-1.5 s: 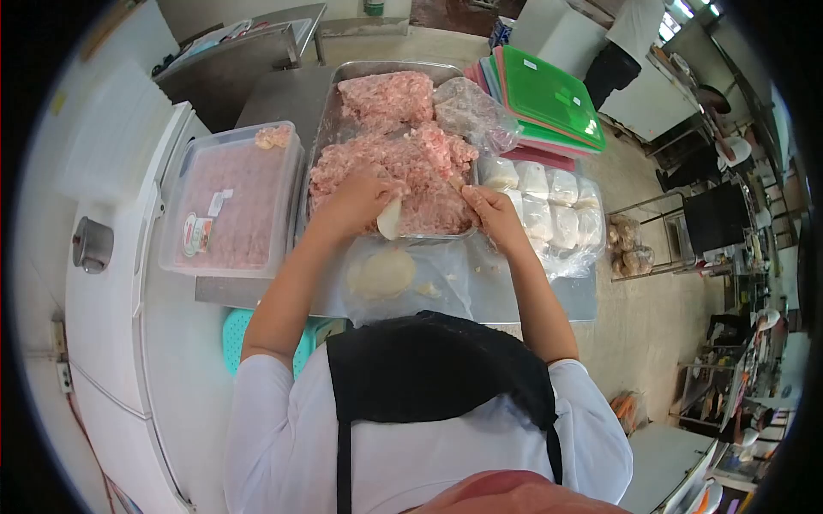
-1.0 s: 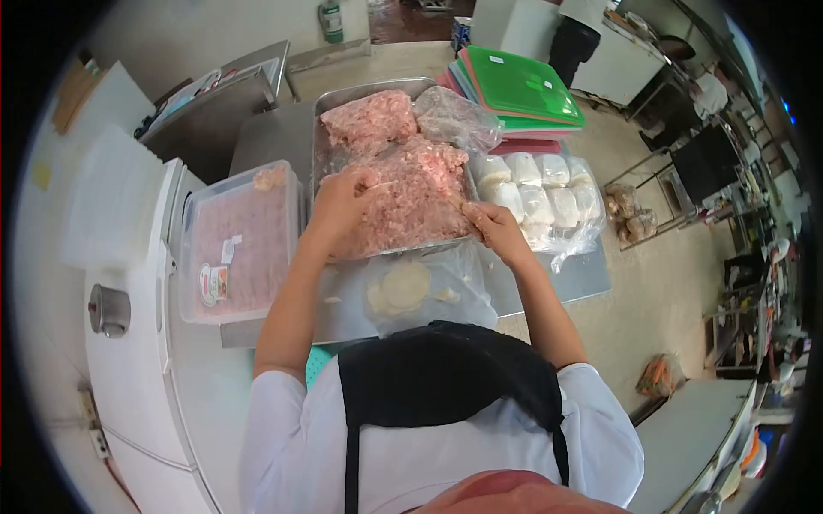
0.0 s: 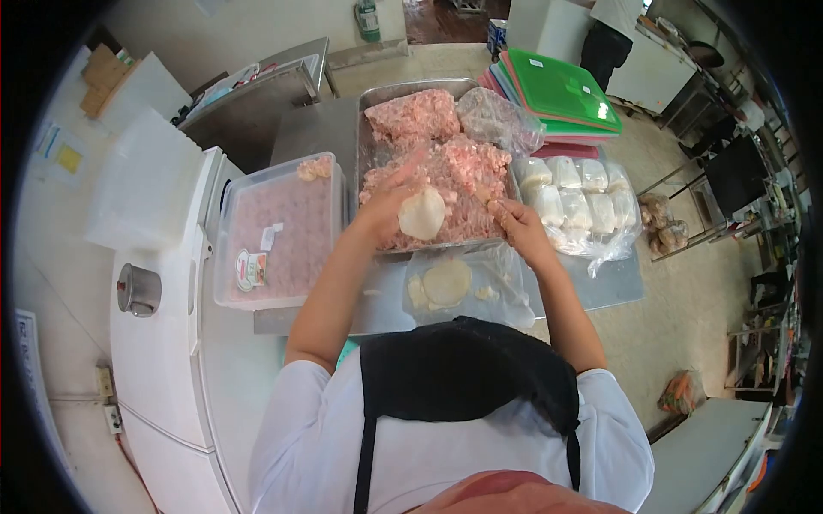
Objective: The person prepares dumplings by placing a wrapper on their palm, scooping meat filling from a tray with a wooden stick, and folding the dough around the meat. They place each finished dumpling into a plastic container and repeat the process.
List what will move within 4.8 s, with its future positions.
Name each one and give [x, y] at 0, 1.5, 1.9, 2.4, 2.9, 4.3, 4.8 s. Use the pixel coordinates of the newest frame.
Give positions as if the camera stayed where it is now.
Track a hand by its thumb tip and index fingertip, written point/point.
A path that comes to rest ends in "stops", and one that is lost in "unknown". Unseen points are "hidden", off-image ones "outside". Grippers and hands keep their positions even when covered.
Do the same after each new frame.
flat wooden stick: [487, 194] [452, 190] [428, 181] [478, 195] [505, 187] [405, 199] [448, 214]
round dumpling wrapper / meat dumpling: [422, 213] [405, 178] [396, 176] [417, 192] [420, 193] [307, 213] [290, 177]
left hand: [424, 184]/[423, 152] [357, 153]/[409, 153] [346, 149]/[395, 144] [437, 207]/[431, 154] [453, 202]/[438, 183] [318, 235]/[312, 215] [290, 180]/[275, 161]
right hand: [491, 206]/[491, 221] [502, 209]/[496, 195] [485, 208]/[476, 186] [516, 214]/[502, 197] [534, 211]/[526, 196] [446, 223]/[441, 206] [474, 245]/[477, 237]

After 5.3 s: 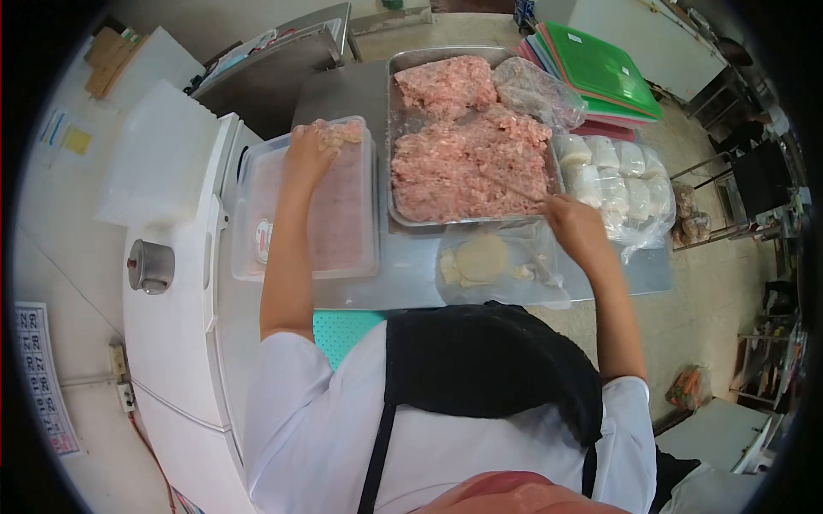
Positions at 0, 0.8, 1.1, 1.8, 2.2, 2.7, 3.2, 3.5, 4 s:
flat wooden stick: [514, 188] [521, 178] [527, 195] [455, 206] [505, 168] [524, 164] [534, 158] [552, 149] [530, 155]
round dumpling wrapper / meat dumpling: [482, 257] [488, 255] [472, 238] [422, 238] [422, 180] [450, 154] [479, 144] [513, 148] [481, 157]
left hand: [334, 149]/[325, 123] [487, 256]/[485, 252] [467, 233]/[466, 226] [418, 235]/[414, 226] [410, 170]/[416, 162] [400, 138]/[441, 127] [474, 123]/[481, 119] [530, 164]/[514, 119] [498, 172]/[494, 155]
right hand: [541, 211]/[549, 211] [553, 189]/[558, 187] [559, 193]/[562, 188] [473, 203]/[482, 201] [520, 175]/[519, 175] [562, 185]/[554, 166] [573, 174]/[565, 159] [596, 172]/[577, 173] [567, 165]/[555, 150]

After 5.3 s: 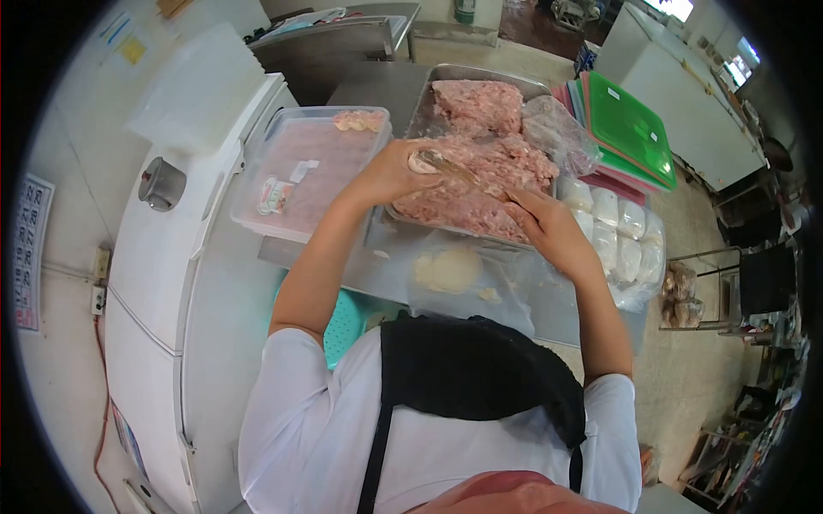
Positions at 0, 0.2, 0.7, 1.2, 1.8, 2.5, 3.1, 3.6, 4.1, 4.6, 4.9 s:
flat wooden stick: [463, 175] [457, 167] [464, 182] [480, 193] [521, 193] [543, 241] [527, 241] [520, 239] [517, 236] [513, 234] [520, 225]
round dumpling wrapper / meat dumpling: [423, 161] [359, 151] [319, 126] [329, 122] stops
round dumpling wrapper / meat dumpling: hidden [454, 269] [454, 269] [454, 269] [464, 267] [456, 260] [462, 267] [459, 268] [468, 261] [474, 250] [477, 240]
left hand: [440, 182]/[437, 148] [370, 175]/[371, 146] [324, 132]/[311, 111] [333, 127]/[327, 106] [459, 276]/[464, 261] [450, 248]/[453, 244] [463, 257]/[467, 254] [454, 254]/[455, 246] [466, 250]/[468, 242] [470, 247]/[473, 241] [469, 240]/[471, 231]
right hand: [513, 211]/[510, 194] [495, 204]/[494, 188] [482, 224]/[483, 218] [498, 232]/[501, 220] [552, 201]/[560, 204] [571, 247]/[579, 251] [542, 243]/[554, 250] [532, 242]/[546, 249] [505, 235]/[519, 240] [519, 236]/[524, 236] [500, 234]/[505, 237]

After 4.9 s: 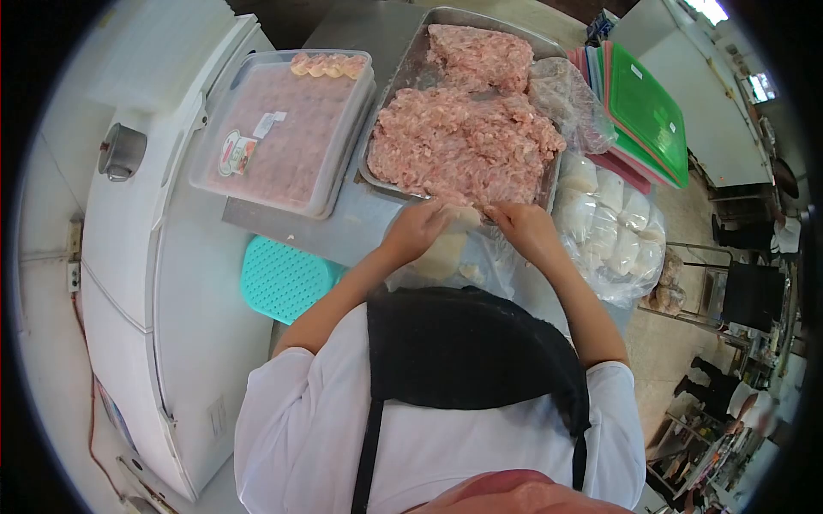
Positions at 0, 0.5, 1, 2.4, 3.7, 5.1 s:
flat wooden stick: [515, 203] [530, 188] [529, 209] [527, 146] [524, 168] [533, 182]
round dumpling wrapper / meat dumpling: [463, 213] [458, 186] [477, 218] [476, 126] [495, 151] [486, 160]
left hand: [454, 217]/[458, 206] [457, 186]/[457, 169] [471, 220]/[472, 202] [453, 102]/[478, 94] [519, 185]/[521, 150] [501, 191]/[498, 153]
right hand: [491, 213]/[496, 214] [538, 190]/[546, 194] [533, 212]/[538, 218] [534, 161]/[524, 168] [576, 207]/[568, 186] [565, 198]/[557, 182]

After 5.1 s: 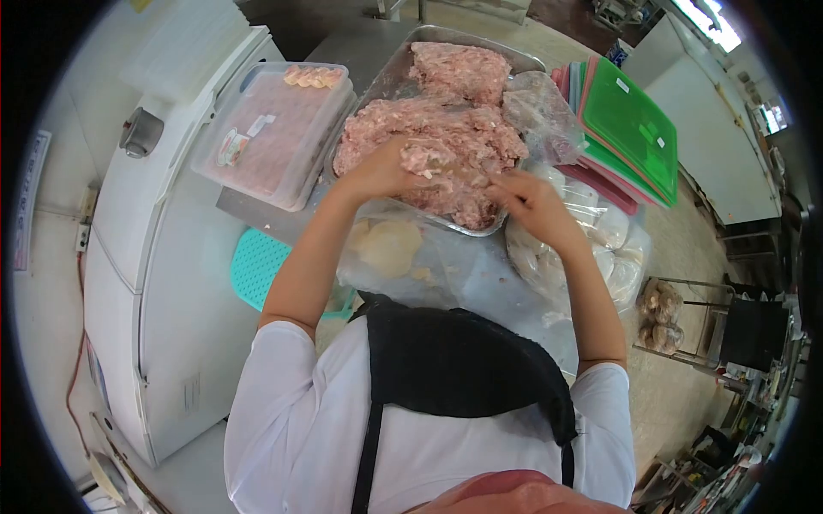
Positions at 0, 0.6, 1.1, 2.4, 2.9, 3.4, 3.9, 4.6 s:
flat wooden stick: [465, 177] [460, 172] [501, 161] [455, 190] [396, 167] [417, 140] [397, 150] [478, 200]
round dumpling wrapper / meat dumpling: [423, 158] [412, 158] [417, 153] [383, 144] [348, 157] [301, 115] [274, 76] hidden
left hand: [434, 187]/[439, 153] [435, 180]/[433, 161] [433, 179]/[436, 139] [373, 138]/[396, 135] [333, 163]/[385, 128] [298, 138]/[310, 125] [275, 83]/[275, 58] [282, 101]/[286, 69]
right hand: [499, 193]/[495, 179] [509, 188]/[506, 174] [535, 191]/[531, 180] [461, 207]/[470, 197] [404, 197]/[397, 206] [417, 179]/[411, 201] [393, 190]/[386, 201] [486, 227]/[498, 231]

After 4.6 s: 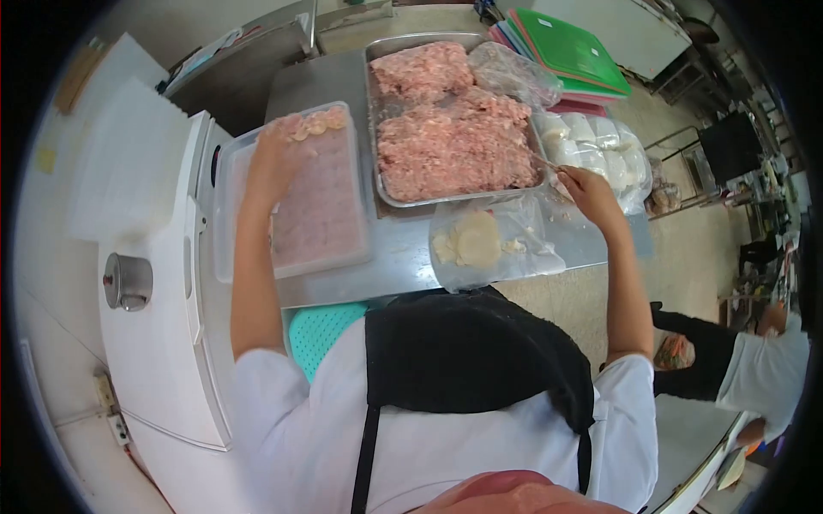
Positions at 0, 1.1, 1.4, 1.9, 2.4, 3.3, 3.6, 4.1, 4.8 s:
flat wooden stick: [539, 158] [554, 161] [558, 162] [544, 177] [541, 151] [504, 127] [486, 146] [491, 129] [503, 134]
round dumpling wrapper / meat dumpling: [477, 240] [486, 228] [509, 219] [533, 214] [524, 204] [466, 137] [432, 139] [441, 123] [460, 128]
left hand: [308, 153]/[296, 119] [484, 227]/[479, 220] [506, 219]/[502, 214] [533, 214]/[526, 206] [527, 208]/[529, 193] [442, 118]/[449, 109] [384, 124]/[420, 106] [398, 104]/[440, 90] [435, 110]/[456, 104]
right hand: [561, 173]/[563, 173] [557, 144]/[556, 146] [569, 155]/[575, 152] [553, 177]/[559, 178] [555, 153]/[557, 150] [512, 130]/[502, 137] [524, 154]/[517, 141] [523, 148]/[517, 133] [547, 149]/[539, 137]

